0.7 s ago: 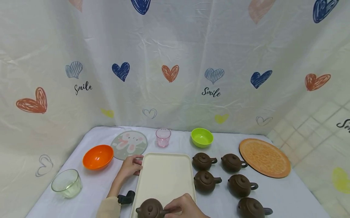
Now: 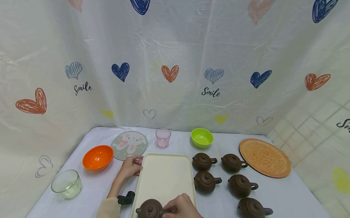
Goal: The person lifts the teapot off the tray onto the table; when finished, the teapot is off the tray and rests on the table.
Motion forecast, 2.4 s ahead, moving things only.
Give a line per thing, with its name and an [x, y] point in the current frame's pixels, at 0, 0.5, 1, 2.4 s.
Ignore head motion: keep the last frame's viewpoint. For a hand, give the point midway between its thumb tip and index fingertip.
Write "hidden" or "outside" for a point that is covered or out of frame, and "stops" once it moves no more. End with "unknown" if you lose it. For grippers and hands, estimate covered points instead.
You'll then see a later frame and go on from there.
brown clay teapot: [151, 210] [158, 209] [184, 206] hidden
right hand: [167, 215] [175, 211] [201, 207] unknown

